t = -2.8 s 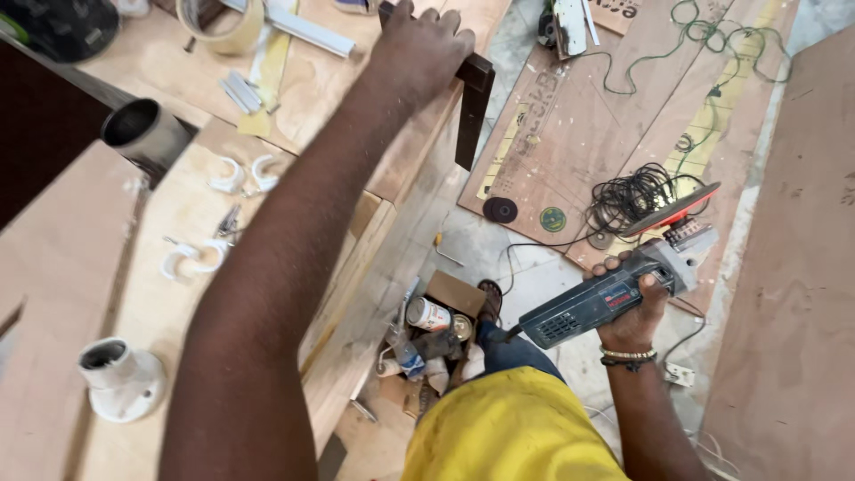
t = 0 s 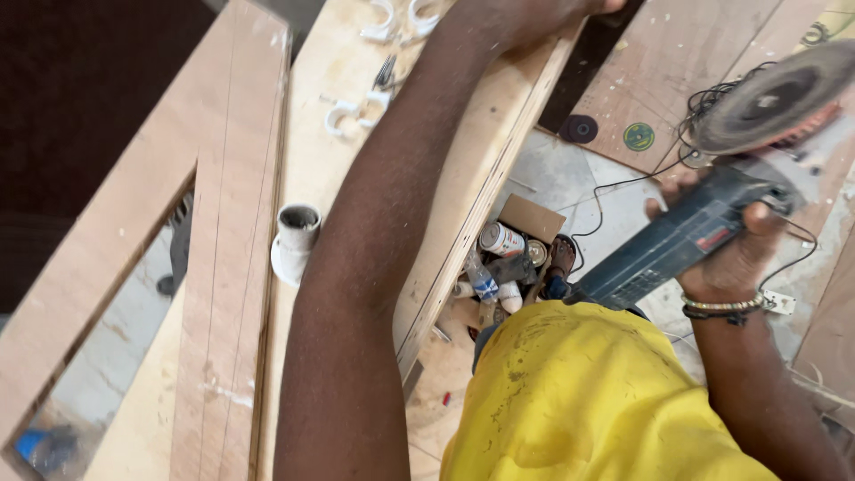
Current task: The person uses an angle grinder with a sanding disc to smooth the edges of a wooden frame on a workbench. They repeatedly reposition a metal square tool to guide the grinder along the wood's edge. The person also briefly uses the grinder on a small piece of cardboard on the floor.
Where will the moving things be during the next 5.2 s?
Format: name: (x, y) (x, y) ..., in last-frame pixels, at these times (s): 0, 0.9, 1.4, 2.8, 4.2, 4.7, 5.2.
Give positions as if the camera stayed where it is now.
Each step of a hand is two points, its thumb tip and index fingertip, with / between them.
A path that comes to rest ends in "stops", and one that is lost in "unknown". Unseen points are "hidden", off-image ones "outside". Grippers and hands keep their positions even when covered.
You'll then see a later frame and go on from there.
angle grinder with orange sanding disc: (724, 200) (738, 224) (665, 139) (608, 73) (631, 2) (589, 71) outside
black metal try square: hidden (618, 32) (549, 122) (585, 121) (585, 111) (590, 118) (581, 118)
right hand: (752, 214)/(708, 181) (761, 236)/(720, 202) (683, 135)/(658, 114) (585, 113)/(594, 75) (614, 30)/(615, 11) (576, 111)/(584, 70) (604, 29)/(610, 10)

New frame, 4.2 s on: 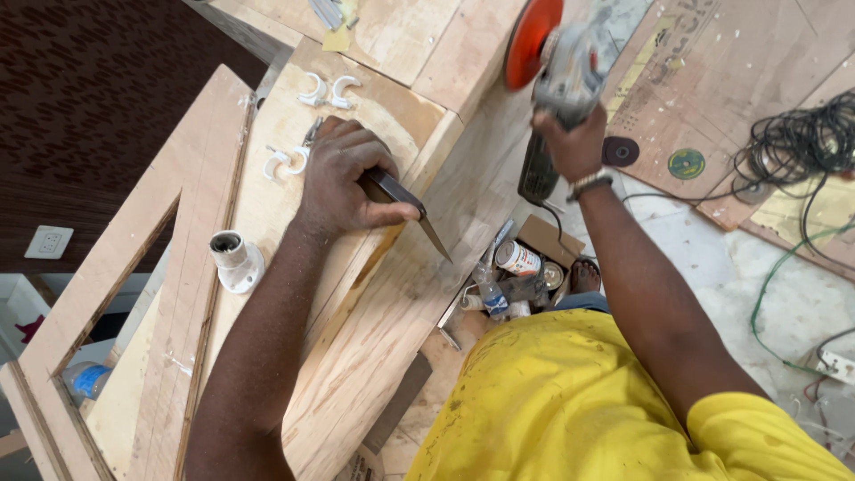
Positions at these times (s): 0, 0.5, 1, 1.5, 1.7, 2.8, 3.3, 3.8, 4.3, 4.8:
angle grinder with orange sanding disc: (561, 91) (511, 151) (559, 82) (635, 211) (654, 242) (727, 286) (733, 288) (706, 268) (689, 202) (670, 170)
black metal try square: (409, 203) (412, 210) (410, 208) (458, 109) (487, 99) hidden hidden (520, 134) (451, 177) (479, 183)
left hand: (425, 224)/(379, 184) (424, 243)/(383, 190) (418, 243)/(382, 188) (452, 129)/(425, 95) (483, 113)/(466, 84) unknown
right hand: (535, 117)/(555, 95) (493, 187)/(509, 150) (538, 113)/(555, 93) (624, 210)/(640, 188) (645, 239)/(656, 222) (769, 281)/(742, 262) (781, 277)/(753, 263) (724, 272)/(714, 241) (676, 204)/(694, 170) (652, 185)/(664, 146)

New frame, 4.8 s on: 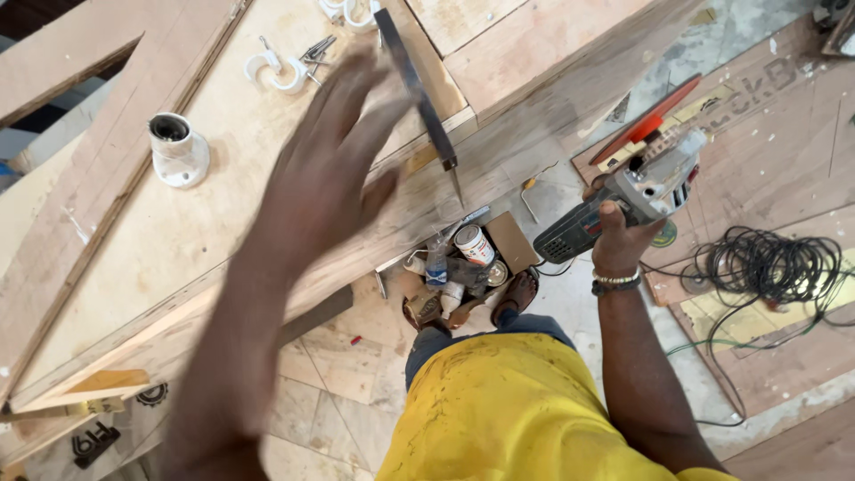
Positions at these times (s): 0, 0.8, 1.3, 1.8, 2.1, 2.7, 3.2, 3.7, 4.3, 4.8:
angle grinder with orange sanding disc: (628, 194) (594, 159) (574, 144) (604, 130) (557, 150) (583, 131) (621, 113) (552, 159) (562, 144) (588, 128)
left hand: (393, 173)/(403, 110) (593, 232)/(572, 192) (581, 201)/(578, 177) (599, 193)/(573, 155) (569, 202)/(565, 183) (588, 187)/(579, 159) (612, 184)/(591, 149) (561, 209)/(557, 188) (566, 199)/(563, 180) (587, 186)/(578, 162)
right hand: (606, 201)/(634, 169) (550, 199)/(604, 166) (538, 182)/(581, 145) (559, 158)/(621, 128) (526, 186)/(569, 147) (547, 168)/(576, 140) (577, 149)/(631, 117) (526, 195)/(566, 156) (534, 178)/(573, 146) (552, 163)/(583, 138)

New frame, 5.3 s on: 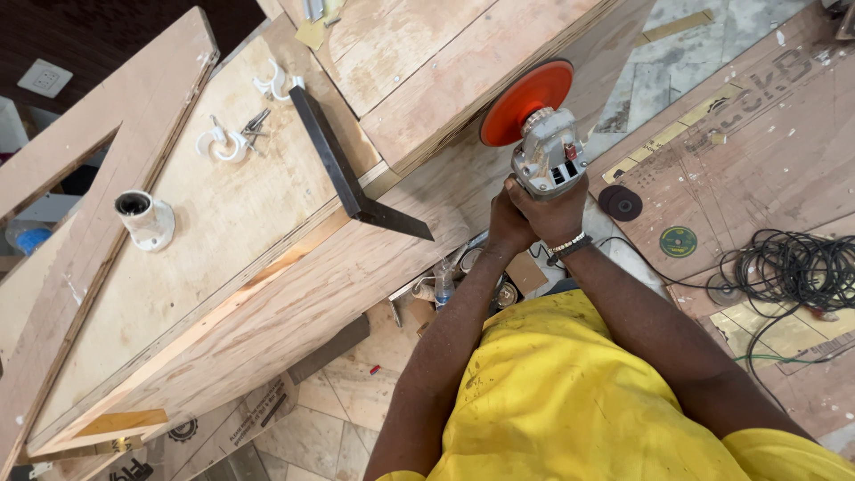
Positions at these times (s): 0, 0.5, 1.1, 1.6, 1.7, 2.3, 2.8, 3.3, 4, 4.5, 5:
angle grinder with orange sanding disc: (545, 150) (572, 129) (650, 98) (554, 144) (557, 140) (600, 113) (618, 124) (509, 192) (511, 187) (587, 179) (624, 229)
black metal try square: (347, 190) (347, 190) (347, 190) (347, 190) (347, 190) (347, 190) (347, 190) (347, 190) (347, 190) (347, 190) (363, 172)
left hand: (556, 211)/(539, 182) (576, 193)/(554, 169) (622, 180)/(594, 138) (565, 208)/(548, 178) (568, 206)/(552, 175) (602, 179)/(574, 152) (605, 203)/(574, 167) (522, 243)/(511, 217) (523, 244)/(509, 218) (560, 280)/(520, 210) (365, 192)/(367, 141)
right hand: (507, 184)/(530, 160) (533, 164)/(560, 141) (603, 120)/(630, 105) (519, 181)/(547, 157) (522, 176)/(552, 151) (559, 146)/(586, 125) (576, 156)/(624, 122) (471, 234)/(509, 201) (468, 227)/(502, 201) (558, 190)/(580, 173) (604, 230)/(622, 211)

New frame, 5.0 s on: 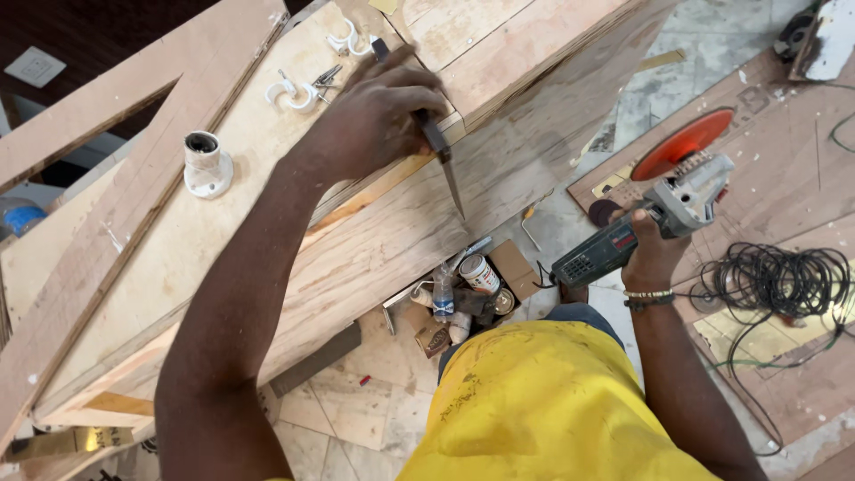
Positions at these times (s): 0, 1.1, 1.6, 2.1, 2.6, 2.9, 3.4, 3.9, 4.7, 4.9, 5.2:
angle grinder with orange sanding disc: (655, 211) (656, 247) (729, 310) (675, 255) (646, 247) (646, 282) (581, 270) (577, 244) stops
black metal try square: (433, 134) (570, 67) (565, 71) (560, 75) (515, 81) (458, 124) (309, 218) (293, 231) (303, 229) (287, 241) (282, 252)
left hand: (434, 152)/(442, 102) (563, 21)/(560, 47) unknown
right hand: (637, 211)/(652, 196) (639, 242)/(664, 231) (776, 287)/(752, 282) (670, 249)/(682, 244) (632, 244)/(649, 231) (635, 275)/(654, 257) (566, 266)/(582, 250) (561, 251)/(571, 226) (575, 255)/(562, 227) (575, 254)/(565, 228) (576, 255)/(569, 227)

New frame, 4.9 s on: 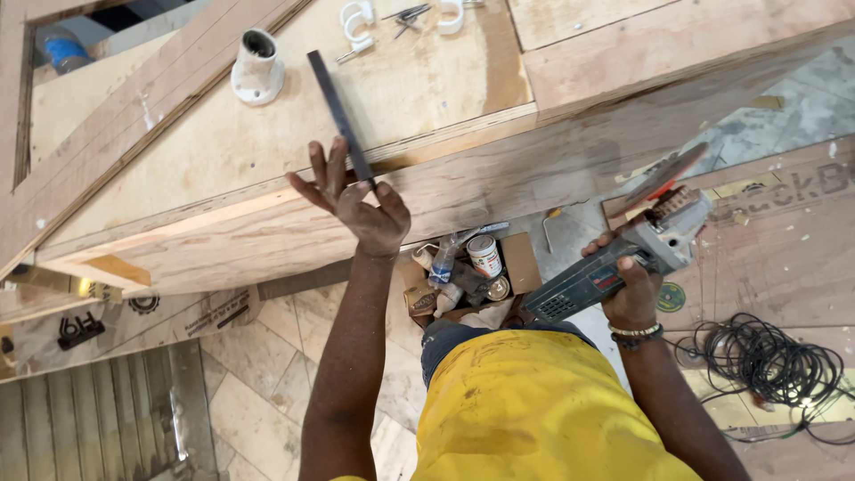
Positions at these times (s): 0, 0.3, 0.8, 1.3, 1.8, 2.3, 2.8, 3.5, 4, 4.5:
angle grinder with orange sanding disc: (631, 249) (631, 250) (622, 253) (617, 268) (555, 230) (500, 208) (535, 200) (573, 192) (508, 200) (555, 190)
left hand: (381, 178)/(372, 170) (394, 188)/(361, 186) (556, 325)/(524, 248) (555, 324)/(555, 271) (543, 289)/(523, 245) (521, 260)/(514, 235) (545, 253)/(536, 222) (558, 256)/(538, 219) (532, 246)/(520, 217) (562, 243)/(557, 216)
right hand: (623, 260)/(621, 231) (624, 261)/(625, 232) (605, 266)/(616, 234) (604, 283)/(605, 246) (496, 257)/(528, 235) (463, 249)/(486, 223) (494, 228)/(518, 208) (514, 223)/(545, 198) (480, 238)/(505, 201) (515, 223)/(539, 203)

